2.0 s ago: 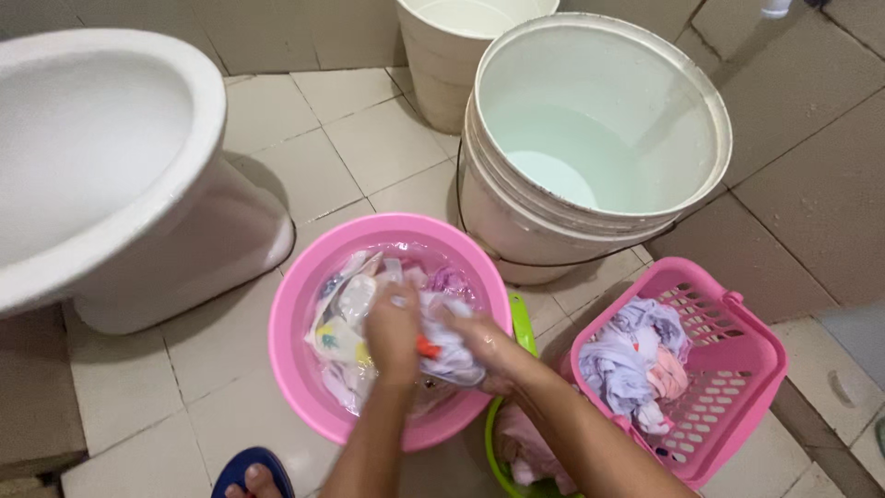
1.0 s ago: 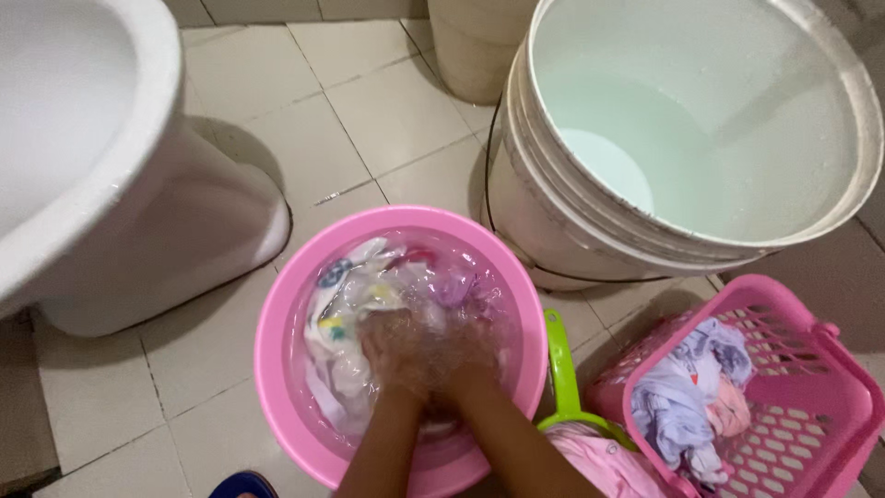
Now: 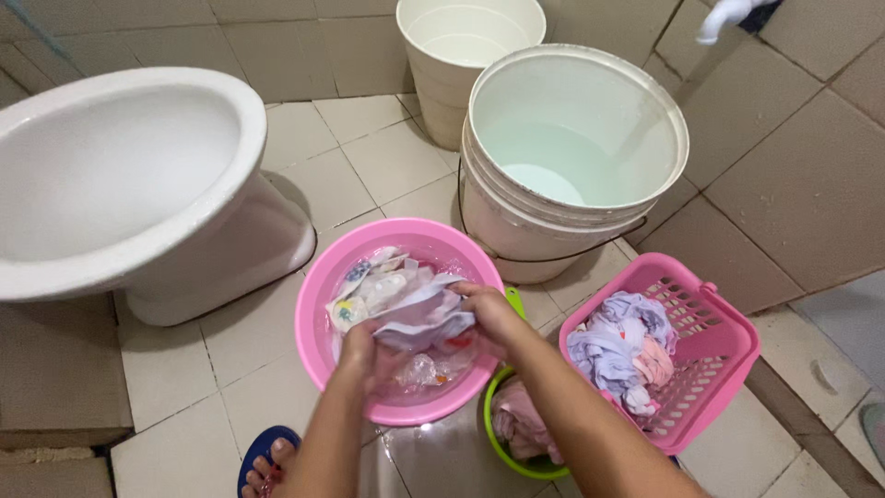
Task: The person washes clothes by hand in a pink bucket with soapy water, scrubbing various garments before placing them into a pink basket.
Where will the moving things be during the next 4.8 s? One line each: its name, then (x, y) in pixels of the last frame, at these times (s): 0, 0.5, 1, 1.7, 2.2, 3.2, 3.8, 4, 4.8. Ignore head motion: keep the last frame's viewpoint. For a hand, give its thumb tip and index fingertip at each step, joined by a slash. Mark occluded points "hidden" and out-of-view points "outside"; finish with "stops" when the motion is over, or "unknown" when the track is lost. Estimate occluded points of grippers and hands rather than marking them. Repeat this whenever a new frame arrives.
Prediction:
lavender garment with red patch: (422, 318) (451, 306) (442, 307) (414, 300) (424, 324) (421, 314) (438, 316) (445, 312) (438, 304)
left hand: (385, 319)/(404, 308) (449, 290)/(458, 305) (433, 272)/(445, 295) (430, 312)/(407, 290) (422, 334)/(417, 328) (420, 269)/(420, 296) (427, 264)/(427, 279) (434, 271)/(433, 292) (432, 310)/(433, 299)
right hand: (459, 309)/(438, 289) (453, 295)/(440, 315) (447, 275)/(433, 285) (428, 352)/(429, 304) (420, 374)/(419, 323) (445, 282)/(431, 314) (451, 277)/(430, 291) (446, 263)/(424, 275) (452, 302)/(448, 289)

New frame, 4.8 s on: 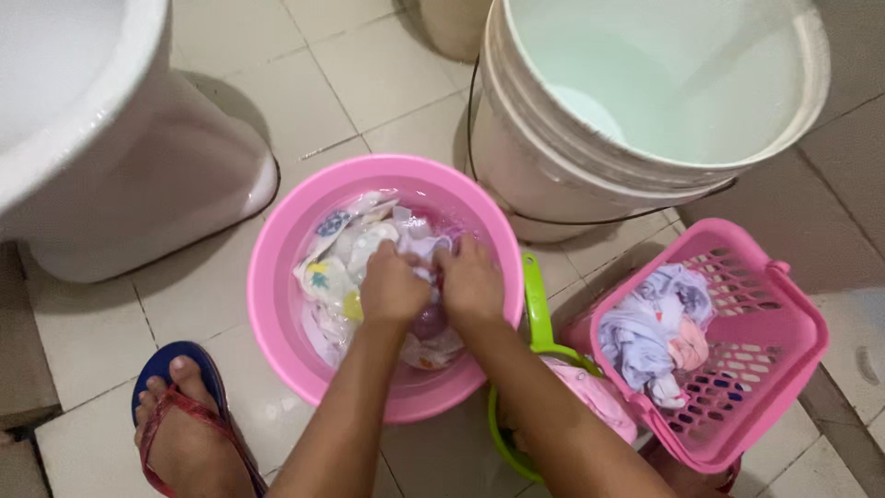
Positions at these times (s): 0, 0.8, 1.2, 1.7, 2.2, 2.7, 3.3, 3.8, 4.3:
lavender garment with red patch: (430, 274) (430, 269) (428, 237) (438, 296) (427, 293) (415, 314) (405, 312) (421, 254) (410, 251)
left hand: (422, 283)/(424, 267) (404, 291)/(410, 260) (378, 217)/(409, 233) (436, 258)/(433, 261) (400, 288)/(375, 259) (409, 333)/(409, 309) (353, 305)/(360, 310) (431, 231)/(444, 201) (375, 215)/(410, 215)
right hand: (448, 274)/(444, 255) (461, 284)/(451, 263) (483, 223)/(464, 215) (451, 256)/(429, 260) (444, 303)/(445, 292) (414, 338)/(423, 297) (459, 307)/(460, 304) (429, 243)/(419, 208) (429, 207)/(478, 179)

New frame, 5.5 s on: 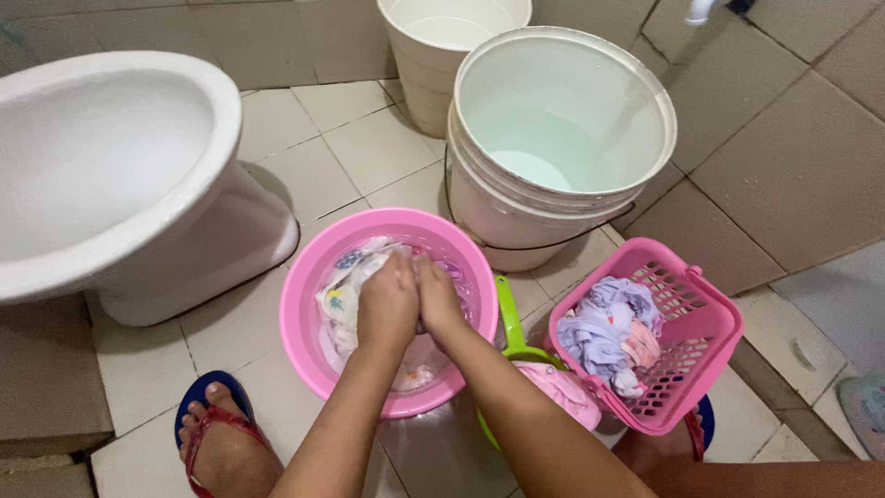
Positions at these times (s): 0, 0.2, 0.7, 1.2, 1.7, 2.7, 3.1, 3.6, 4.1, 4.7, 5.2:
lavender garment with red patch: (415, 293) (458, 289) (606, 291) (663, 334) stops
white garment with orange and yellow prints: (413, 371) (413, 371) (413, 371) (413, 371) (408, 363) (425, 306) (445, 325) (408, 297) (410, 324) (401, 308) (412, 311)
left hand: (406, 255)/(409, 274) (459, 262)/(445, 257) (603, 279)/(603, 252) (548, 283)/(551, 271) (396, 390)/(398, 376) (431, 287)/(432, 290) (447, 294)/(448, 296) (380, 315)/(373, 306) (418, 357)/(407, 332) (365, 276)/(374, 287) (410, 273)/(420, 301)
right hand: (424, 256)/(408, 268) (486, 260)/(479, 264) (656, 262)/(670, 250) (564, 270)/(559, 267) (441, 352)/(433, 338) (431, 291)/(416, 297) (447, 298)/(423, 307) (444, 293)/(448, 273) (425, 360)/(428, 331) (445, 281)/(440, 295) (434, 289)/(415, 298)

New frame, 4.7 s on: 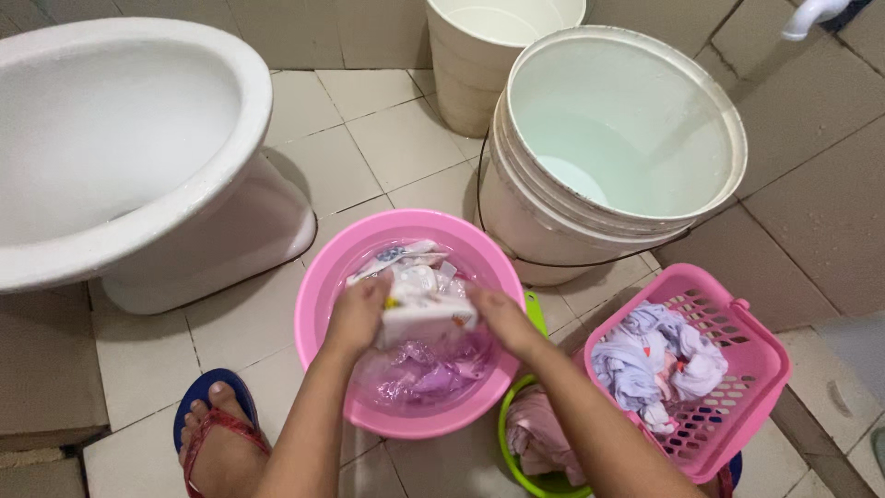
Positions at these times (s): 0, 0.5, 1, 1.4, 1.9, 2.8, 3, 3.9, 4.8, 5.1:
white garment with orange and yellow prints: (427, 318) (444, 325) (466, 309) (421, 310) (418, 325) (436, 287) (441, 308) (428, 301) (439, 295) (441, 290)
left hand: (386, 277)/(392, 288) (434, 278)/(441, 308) (482, 305)/(471, 325) (363, 277)/(342, 291) (390, 342)/(380, 319) (409, 258)/(415, 256) (438, 263)/(436, 262) (370, 261)/(371, 273) (438, 289)/(438, 263) (426, 268)/(424, 255)
right hand: (469, 288)/(461, 302) (457, 296)/(434, 303) (464, 282)/(444, 290) (479, 277)/(482, 273) (450, 337)/(441, 322) (470, 249)/(447, 261) (461, 273)/(435, 278) (464, 273)/(458, 295) (442, 266)/(429, 234) (478, 291)/(472, 253)

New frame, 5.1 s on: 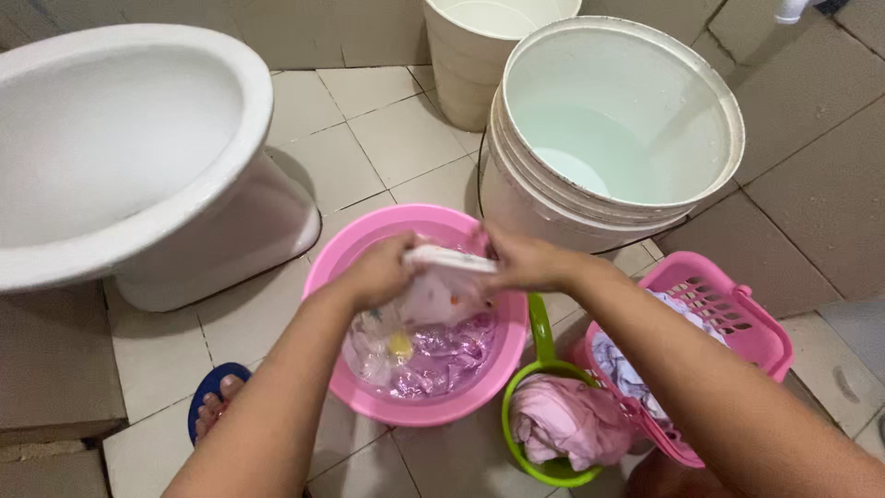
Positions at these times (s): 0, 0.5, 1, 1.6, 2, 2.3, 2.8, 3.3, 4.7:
white garment with orange and yellow prints: (442, 285) (470, 287) (459, 278) (477, 286) (460, 329) (472, 317) (469, 283) (479, 285) (474, 253)
left hand: (428, 264)/(426, 251) (401, 225)/(452, 226) (412, 198)/(436, 213) (464, 252)/(464, 256) (454, 272)/(465, 294) (457, 257)/(460, 277) (446, 208)/(448, 244) (462, 228)/(459, 253) (483, 221)/(473, 233)
right hand: (479, 286)/(473, 248) (467, 218)/(454, 222) (466, 274)/(453, 279) (495, 253)/(469, 261) (479, 272)/(459, 291) (474, 264)/(452, 276) (484, 218)/(465, 245) (482, 224)/(452, 247) (473, 208)/(450, 226)

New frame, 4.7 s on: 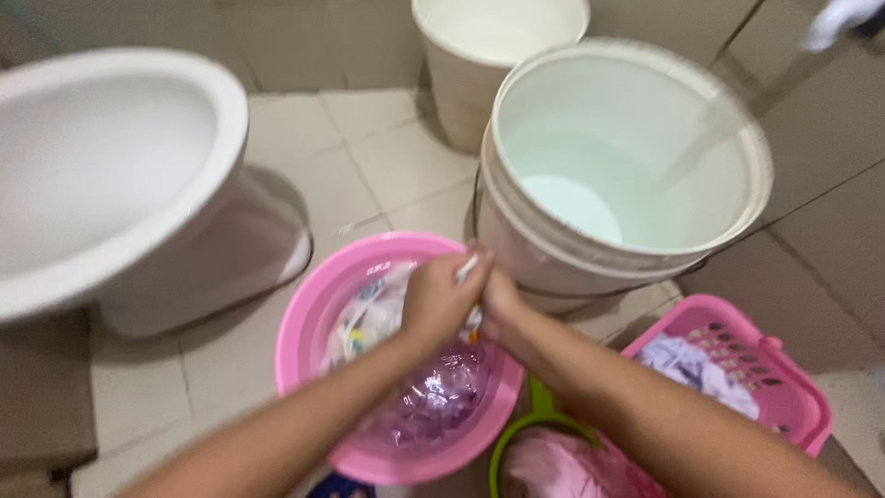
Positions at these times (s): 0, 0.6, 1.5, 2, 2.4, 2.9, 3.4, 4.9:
white garment with orange and yellow prints: (470, 297) (450, 325) (435, 304) (450, 350) (456, 350) (433, 325) (414, 349) (424, 313)
left hand: (478, 265)/(468, 277) (451, 273)/(443, 295) (401, 267)/(421, 274) (437, 290)/(445, 312) (441, 292)/(445, 301) (427, 302)/(426, 299) (404, 293)/(412, 311) (380, 291)/(397, 294)
right hand: (471, 247)/(446, 266) (465, 269)/(445, 284) (451, 262)/(436, 267) (462, 286)/(435, 296) (460, 287)/(439, 294) (444, 289)/(439, 303) (424, 289)/(407, 298) (462, 284)/(431, 304)

